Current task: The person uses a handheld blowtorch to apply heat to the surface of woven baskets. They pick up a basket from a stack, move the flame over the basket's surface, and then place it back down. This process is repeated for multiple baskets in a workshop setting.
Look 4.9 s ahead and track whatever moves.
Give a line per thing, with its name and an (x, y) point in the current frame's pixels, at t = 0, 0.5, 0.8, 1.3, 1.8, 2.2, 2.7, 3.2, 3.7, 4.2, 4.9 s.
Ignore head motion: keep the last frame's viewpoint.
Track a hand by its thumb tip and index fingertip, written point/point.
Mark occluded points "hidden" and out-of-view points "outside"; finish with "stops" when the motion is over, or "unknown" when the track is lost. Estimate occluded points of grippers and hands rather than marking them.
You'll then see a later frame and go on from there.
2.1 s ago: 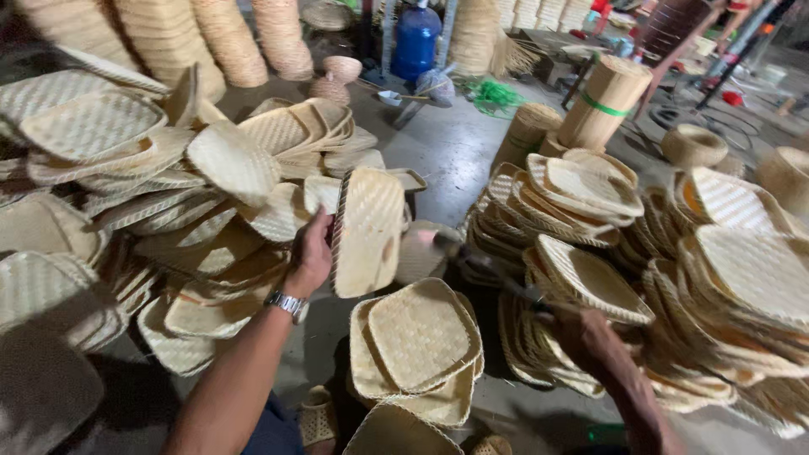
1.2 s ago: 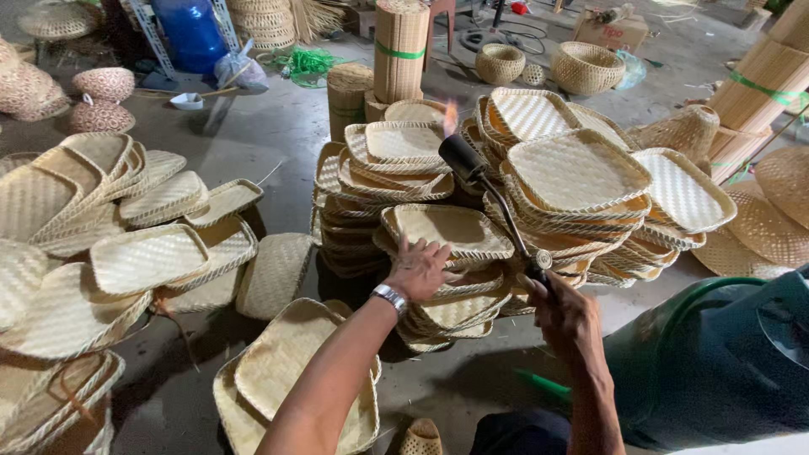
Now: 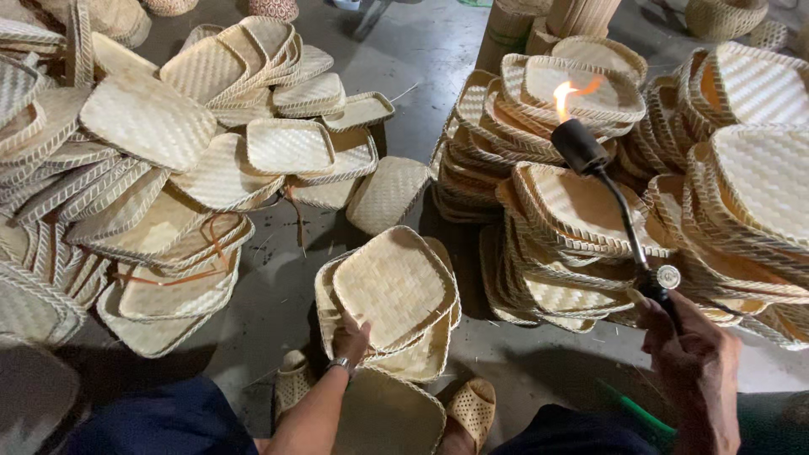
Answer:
handheld gas blowtorch: (623, 210) (534, 248) (502, 259) (438, 257) (494, 253) (491, 272) (482, 269) (445, 299) (467, 255) (521, 202) (553, 201)
square woven bamboo tray: (393, 288) (393, 266) (383, 256) (397, 273) (377, 253) (350, 226) (335, 213) (328, 212) (353, 237) (394, 254) (450, 238)
left hand: (365, 324)/(351, 326) (346, 284)/(344, 284) (329, 263)/(325, 261) (336, 273)/(340, 267) (325, 264)/(319, 268) (308, 259)/(304, 271) (304, 260)/(305, 261) (309, 264)/(307, 267) (319, 280)/(322, 282) (365, 315)/(364, 306) (445, 311)/(446, 294)
right hand: (641, 302)/(642, 301) (580, 305)/(566, 311) (543, 302)/(540, 318) (487, 304)/(482, 315) (534, 303)/(528, 308) (534, 318)/(539, 331) (523, 320)/(521, 319) (499, 337)/(495, 338) (508, 309)/(502, 304) (511, 285)/(527, 290) (505, 284)/(525, 292)

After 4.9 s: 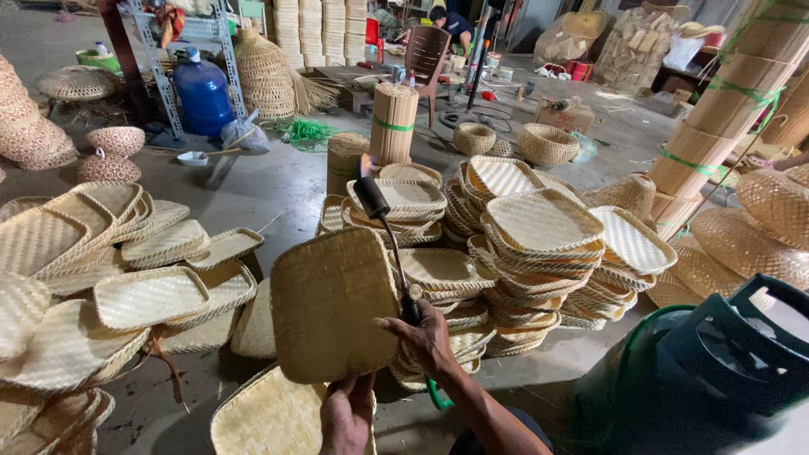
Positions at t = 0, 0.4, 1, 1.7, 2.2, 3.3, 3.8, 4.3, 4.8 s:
handheld gas blowtorch: (396, 253) (407, 251) (352, 261) (267, 300) (259, 348) (294, 286) (288, 291) (344, 230) (357, 213)
square woven bamboo tray: (335, 305) (366, 339) (316, 369) (208, 299) (130, 295) (187, 316) (187, 328) (202, 270) (249, 255)
left hand: (349, 375)/(347, 361) (303, 380)/(290, 373) (244, 356)/(245, 365) (138, 323)/(146, 313) (51, 336)/(52, 325) (105, 334)/(115, 324) (120, 325)/(115, 329) (105, 315)/(123, 304) (139, 305)/(156, 300)
right hand: (384, 321)/(400, 323) (413, 316)/(431, 319) (370, 325)/(383, 326) (313, 332)/(317, 341) (308, 366)/(307, 359) (326, 315)/(332, 317) (323, 317)/(330, 325) (355, 281)/(368, 300) (363, 261)/(362, 276)

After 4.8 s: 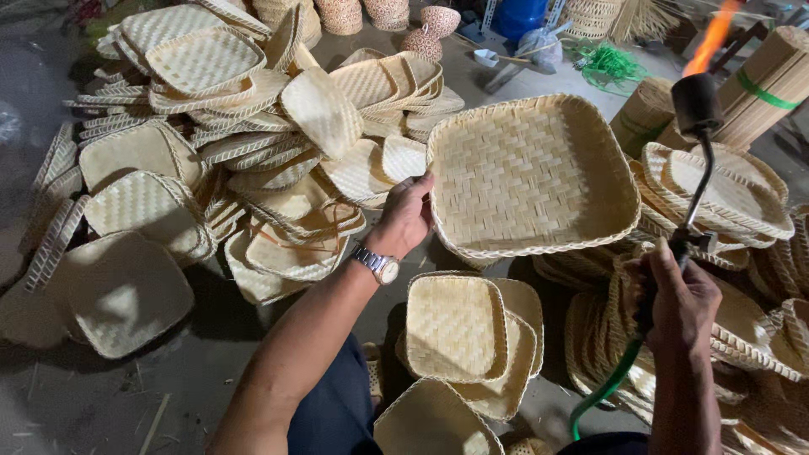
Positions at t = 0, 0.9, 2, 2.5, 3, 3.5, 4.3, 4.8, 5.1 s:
handheld gas blowtorch: (699, 190) (681, 187) (649, 195) (555, 224) (556, 223) (542, 229) (528, 256) (573, 220) (554, 256)
square woven bamboo tray: (531, 176) (537, 213) (519, 227) (471, 201) (441, 195) (442, 195) (430, 171) (431, 179) (423, 165)
left hand: (429, 173)/(440, 175) (442, 192)/(455, 191) (517, 295)/(522, 262) (443, 190)/(442, 193) (409, 178)/(413, 177) (396, 172)/(402, 181) (367, 157)/(371, 164) (369, 159)/(376, 168) (352, 153)/(361, 152)
right hand: (665, 247)/(647, 262) (640, 245)/(633, 260) (607, 249)/(603, 271) (578, 284)/(576, 317) (587, 281)/(575, 303) (570, 281)/(563, 309) (564, 307)/(558, 326) (603, 275)/(593, 268) (592, 304)/(576, 303)

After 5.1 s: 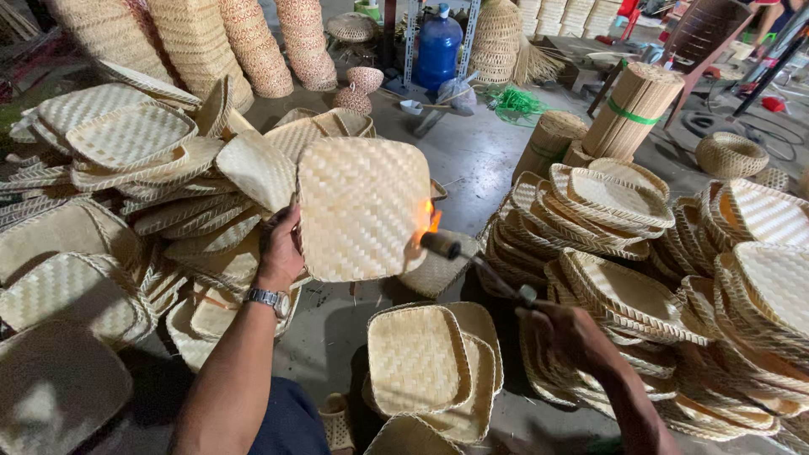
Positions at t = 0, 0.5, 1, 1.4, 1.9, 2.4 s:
handheld gas blowtorch: (493, 274) (483, 260) (467, 227) (443, 269) (480, 230) (462, 288)
square woven bamboo tray: (364, 209) (378, 222) (390, 236) (374, 218) (371, 231) (368, 228)
left hand: (294, 205)/(304, 203) (324, 215)/(325, 220) (352, 222)/(361, 221) (330, 211)/(340, 203) (329, 219)/(341, 211) (323, 215)/(330, 209)
right hand: (531, 312)/(519, 314) (517, 304)/(510, 304) (513, 269)/(498, 267) (494, 305)/(482, 299) (521, 267)/(509, 269) (510, 318)/(499, 308)

